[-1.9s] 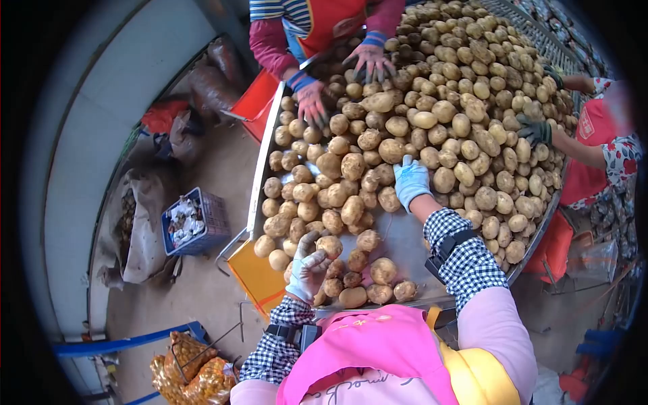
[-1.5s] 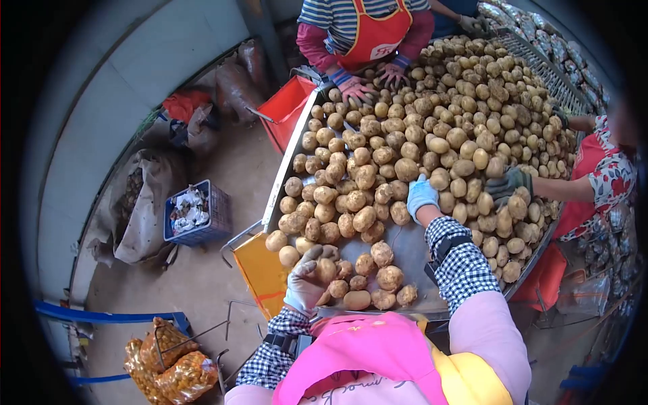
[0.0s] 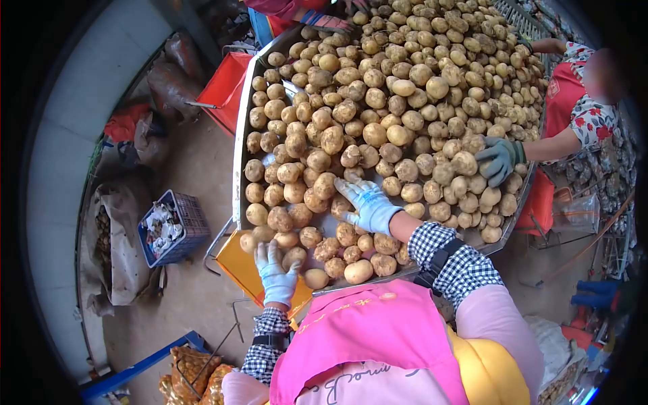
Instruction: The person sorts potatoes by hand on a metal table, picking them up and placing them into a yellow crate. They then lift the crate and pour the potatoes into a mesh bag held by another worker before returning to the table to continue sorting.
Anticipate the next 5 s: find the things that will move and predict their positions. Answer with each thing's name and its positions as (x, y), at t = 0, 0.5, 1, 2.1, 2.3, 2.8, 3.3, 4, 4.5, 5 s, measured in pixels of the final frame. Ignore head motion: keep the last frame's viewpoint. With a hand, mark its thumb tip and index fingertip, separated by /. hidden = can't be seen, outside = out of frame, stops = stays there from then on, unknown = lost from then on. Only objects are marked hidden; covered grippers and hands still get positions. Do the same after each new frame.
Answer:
left hand: (297, 261)/(275, 241) (327, 265)/(323, 253) (362, 258)/(353, 245) (212, 285)/(219, 283) (98, 303)/(101, 298) (280, 270)/(269, 268) (268, 304)/(265, 302) (378, 285)/(380, 277) (286, 277)/(281, 273) (332, 177)/(325, 149)
right hand: (346, 217)/(339, 182) (366, 249)/(365, 246) (387, 210)/(385, 198) (286, 196)/(279, 183) (355, 194)/(353, 176) (375, 275)/(358, 245) (301, 203)/(298, 177) (364, 243)/(361, 218) (376, 180)/(370, 167) (387, 173)/(385, 154)

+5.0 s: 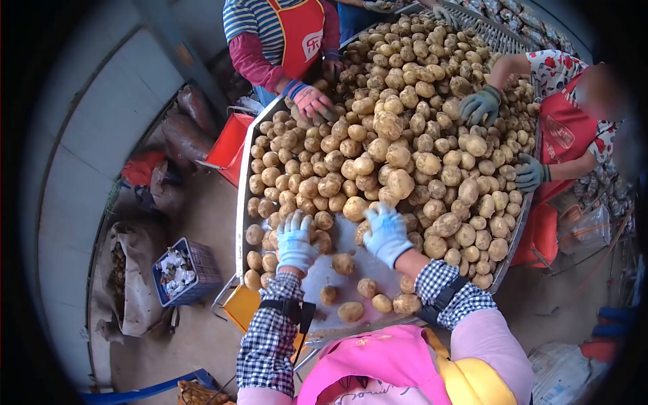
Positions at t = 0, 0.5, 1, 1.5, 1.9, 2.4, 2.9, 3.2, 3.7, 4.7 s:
small pale potato: hidden hidden hidden (309, 306) (315, 286) (285, 287) hidden hidden hidden hidden
left hand: (318, 242)/(310, 217) (316, 299)/(309, 289) (289, 305)/(279, 297) (286, 294)/(306, 283) (299, 295)/(307, 277) (279, 272)/(283, 271) (309, 298)/(299, 268) (271, 324)/(261, 311) (287, 359)/(284, 357) (288, 351)/(285, 353)
right hand: (367, 236)/(365, 219) (354, 247)/(349, 238) (327, 253)/(316, 252) (339, 252)/(334, 253) (328, 269)/(314, 264) (337, 270)/(331, 268) (366, 319)/(342, 284) (306, 314)/(280, 301) (287, 243)/(290, 218) (344, 336)/(334, 317)

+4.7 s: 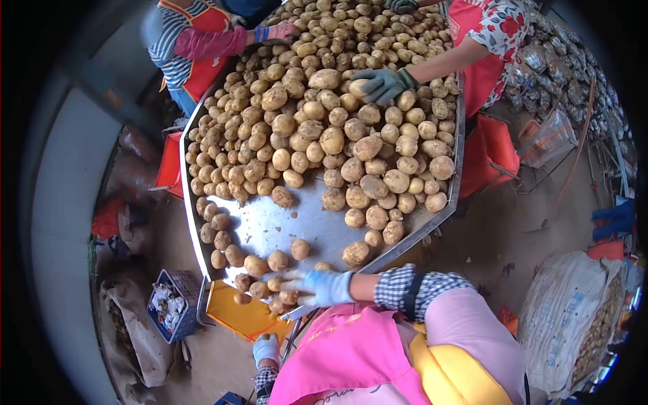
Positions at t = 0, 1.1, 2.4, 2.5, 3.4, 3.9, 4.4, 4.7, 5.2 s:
handful of small potatoes: hidden hidden (517, 148) (524, 138) hidden hidden hidden hidden hidden
large pale potato: hidden hidden hidden hidden (432, 203) (423, 183) (423, 177) hidden hidden
left hand: (272, 334)/(271, 338) (337, 255)/(331, 246) (394, 236)/(392, 212) (387, 245)/(386, 225) (383, 235)/(378, 231) (351, 260)/(341, 249) (356, 264)/(341, 243) (371, 259)/(359, 240) (288, 294)/(269, 290)
right hand: (305, 298)/(289, 281) (422, 192)/(418, 174) (515, 142)/(514, 145) (503, 133)/(503, 128) (476, 146)/(477, 132) (417, 191)/(415, 178) (426, 181)/(420, 167) (409, 218)/(411, 189) (340, 244)/(342, 229)

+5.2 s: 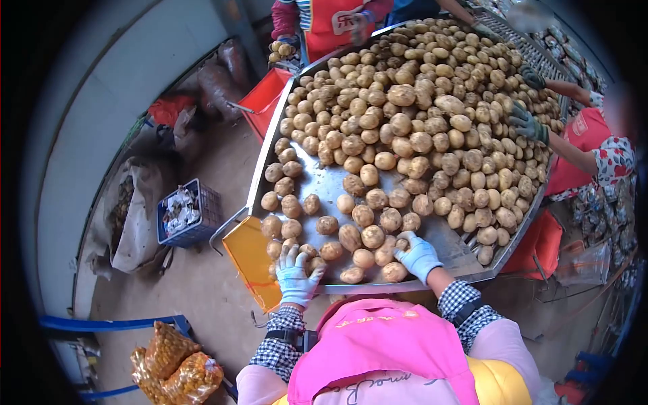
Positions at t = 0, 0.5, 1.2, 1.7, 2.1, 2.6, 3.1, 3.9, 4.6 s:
left hand: (322, 268)/(307, 255) (275, 253)/(269, 247) (121, 198)/(122, 200) (309, 207)/(302, 182) (283, 239)/(280, 228) (257, 248)/(247, 239) (311, 201)/(313, 178) (334, 228)/(329, 208) (326, 202)/(327, 180)
right hand: (393, 251)/(401, 239) (318, 238)/(317, 221) (388, 227)/(396, 213) (292, 269)/(285, 249) (318, 194)/(319, 167) (348, 243)/(346, 216) (317, 213)/(318, 213) (345, 198)/(342, 190) (363, 204)/(370, 196)

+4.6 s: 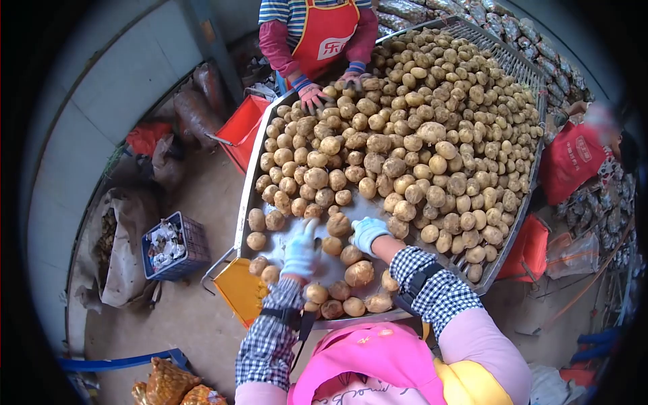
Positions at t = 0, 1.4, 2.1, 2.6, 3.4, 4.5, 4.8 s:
handful of yellow potatoes: hidden (416, 283) (482, 264) (528, 264) hidden hidden hidden
brown potato: hidden hidden (474, 279) (491, 285) hidden hidden hidden
left hand: (316, 242)/(315, 221) (407, 274)/(408, 253) (480, 277)/(466, 258) (496, 271)/(499, 273) (295, 313)/(287, 306) (99, 266)/(104, 257) (254, 238)/(239, 217)
right hand: (353, 240)/(359, 230) (445, 268)/(415, 254) (501, 258)/(487, 250) (545, 268)/(538, 262) (362, 314)/(359, 290) (376, 242)/(381, 213) (328, 209)/(331, 175)

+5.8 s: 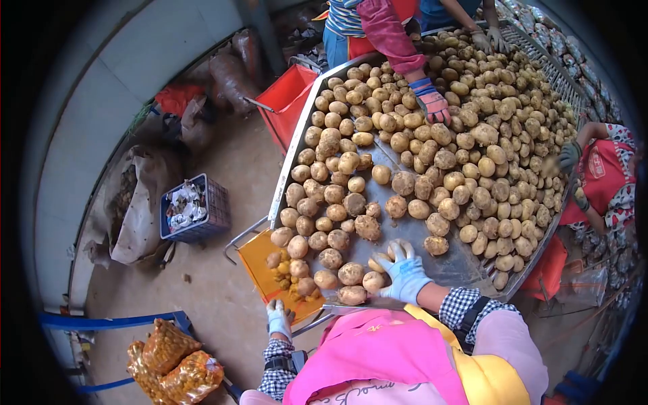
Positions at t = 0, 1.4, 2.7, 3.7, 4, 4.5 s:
handful of dirty potatoes: hidden hidden hidden (349, 277) (354, 291) (356, 302)
mottled yellow potato: hidden hidden (381, 199) (390, 255) (388, 277) (411, 275)
left hand: (279, 298)/(274, 297) (334, 190)/(335, 180) (344, 249)/(333, 232) (321, 263)/(348, 260) (334, 280)/(362, 275) (333, 296)/(366, 286)
right hand: (371, 293)/(369, 257) (367, 231)/(369, 207) (373, 214)/(380, 191) (405, 245)/(375, 250) (400, 271)/(378, 268) (423, 270)/(398, 263)

